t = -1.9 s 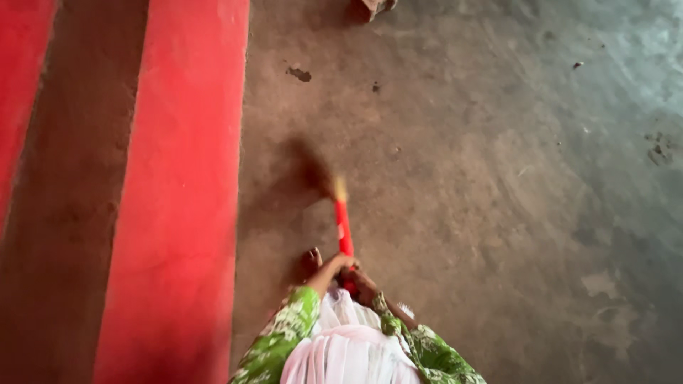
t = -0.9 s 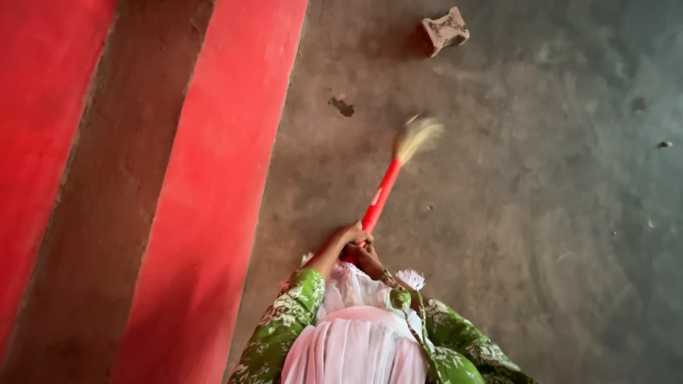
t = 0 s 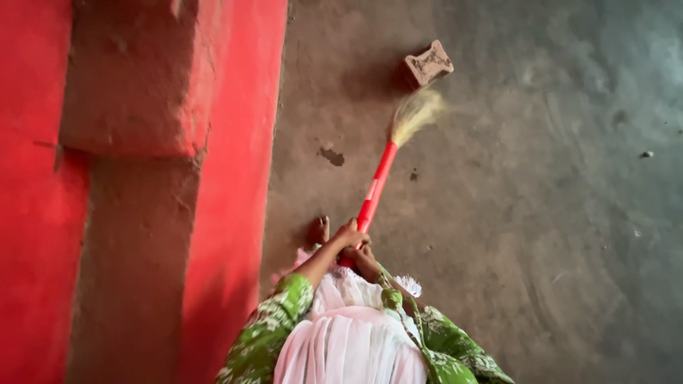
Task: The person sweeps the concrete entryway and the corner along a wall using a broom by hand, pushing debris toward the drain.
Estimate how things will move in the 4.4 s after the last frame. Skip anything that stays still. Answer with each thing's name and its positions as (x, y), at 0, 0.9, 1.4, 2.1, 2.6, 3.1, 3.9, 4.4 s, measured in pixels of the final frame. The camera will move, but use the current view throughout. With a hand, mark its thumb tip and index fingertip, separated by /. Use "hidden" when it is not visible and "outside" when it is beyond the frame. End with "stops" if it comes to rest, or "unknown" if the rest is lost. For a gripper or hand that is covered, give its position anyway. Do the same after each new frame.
red-handled grass broom: (385, 164) (372, 126) (374, 93) (350, 44) outside (380, 6) outside outside
left hand: (369, 240)/(357, 225) (364, 198)/(360, 193) (388, 145)/(380, 143) (359, 94)/(353, 97) (342, 55)/(334, 61) (358, 79)/(351, 71) (378, 69)/(368, 58) (356, 53)/(351, 50)
right hand: (345, 248)/(342, 244) (335, 206)/(333, 204) (359, 158)/(356, 152) (336, 97)/(334, 100) (322, 66)/(322, 67) (325, 84)/(337, 82) (351, 67)/(358, 65) (331, 49)/(339, 51)

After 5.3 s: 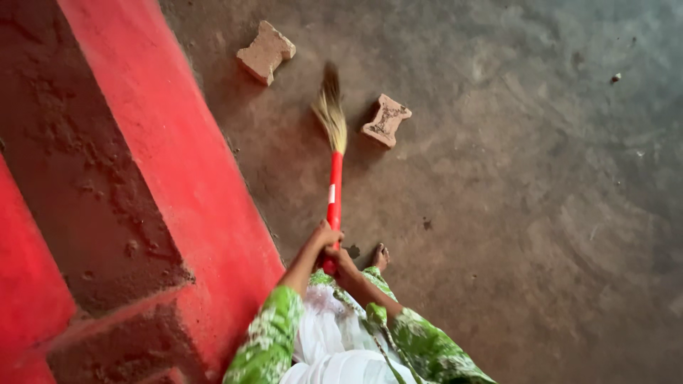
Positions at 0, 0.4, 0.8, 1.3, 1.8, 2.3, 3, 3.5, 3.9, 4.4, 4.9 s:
red-handled grass broom: (336, 173) (330, 180) (348, 230) (442, 270) (428, 312) (469, 255) (508, 203) (531, 252) (619, 230) (562, 180) (625, 120)
left hand: (344, 236)/(330, 225) (341, 253)/(325, 239) (373, 271)/(370, 276) (428, 345)/(414, 330) (435, 362)/(430, 359) (471, 321)/(456, 313) (491, 272)/(478, 262) (536, 291)/(535, 280) (589, 290)/(573, 277) (579, 236)/(569, 236) (615, 182)/(601, 179)
right hand: (323, 249)/(319, 248) (320, 275)/(316, 266) (361, 302)/(358, 301) (392, 364)/(390, 360) (432, 376)/(420, 375) (447, 346)/(443, 341) (471, 295)/(464, 295) (553, 310)/(540, 304) (564, 298)/(557, 291) (588, 243)/(581, 243) (589, 190)/(585, 186)

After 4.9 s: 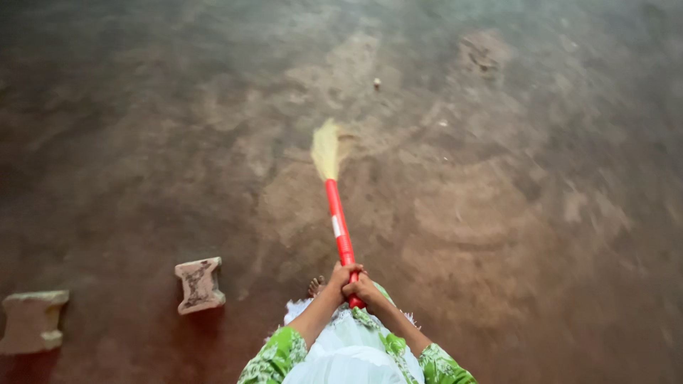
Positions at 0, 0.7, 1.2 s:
red-handled grass broom: (334, 199) (342, 165) (302, 130)
left hand: (364, 262)/(358, 259) (373, 208)/(365, 207) (355, 166)/(349, 175)
right hand: (345, 291)/(344, 283) (360, 216)/(356, 211) (349, 187)/(345, 183)

